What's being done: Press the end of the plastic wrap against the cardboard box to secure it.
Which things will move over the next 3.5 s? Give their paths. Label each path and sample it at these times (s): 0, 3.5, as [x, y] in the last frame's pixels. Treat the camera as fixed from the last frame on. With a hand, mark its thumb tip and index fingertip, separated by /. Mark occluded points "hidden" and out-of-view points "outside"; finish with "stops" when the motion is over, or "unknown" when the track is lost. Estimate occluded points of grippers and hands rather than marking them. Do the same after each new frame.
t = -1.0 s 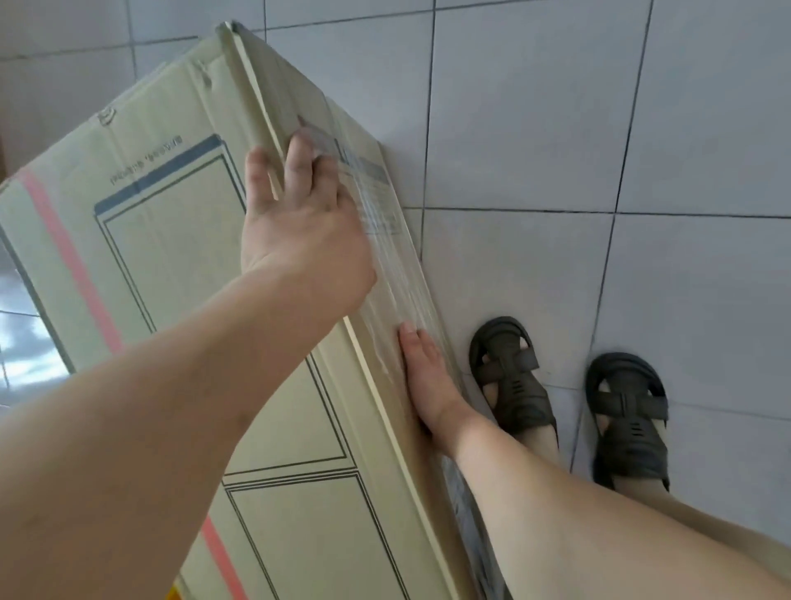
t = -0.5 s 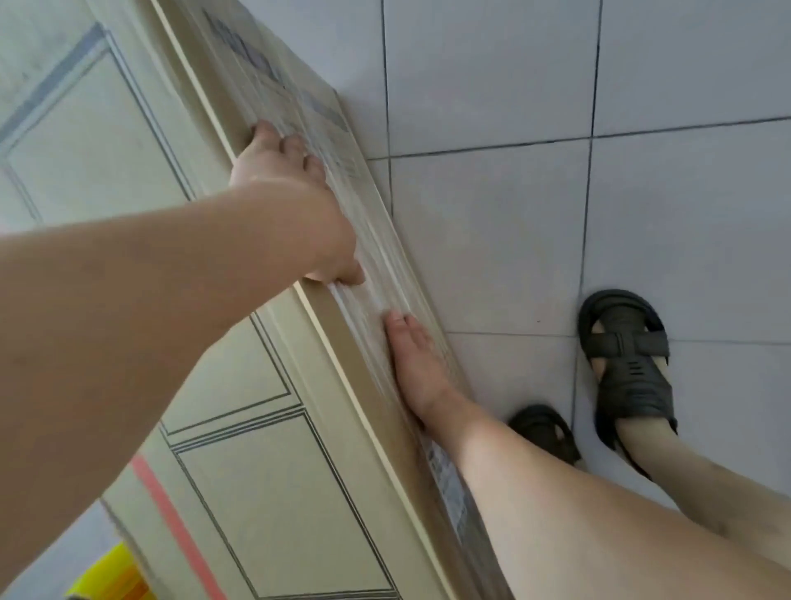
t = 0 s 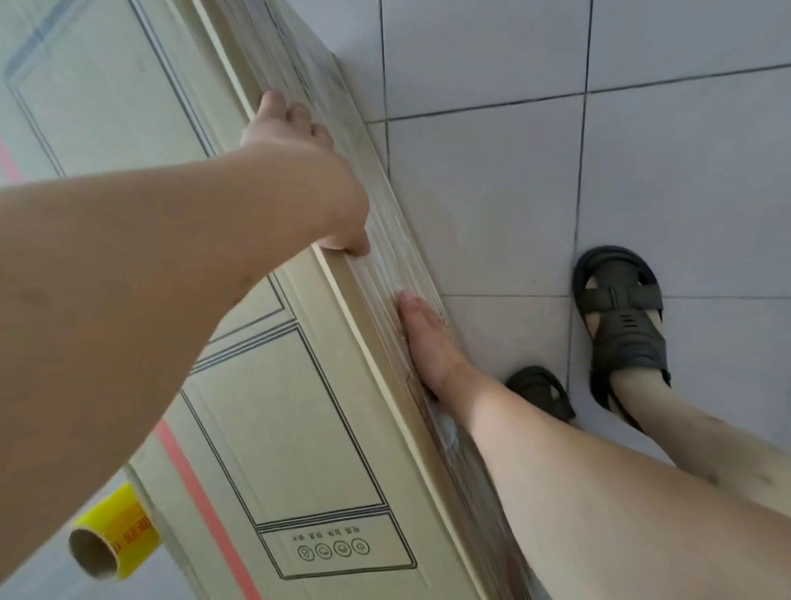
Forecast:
right hand: [397, 291]/[404, 290] outside

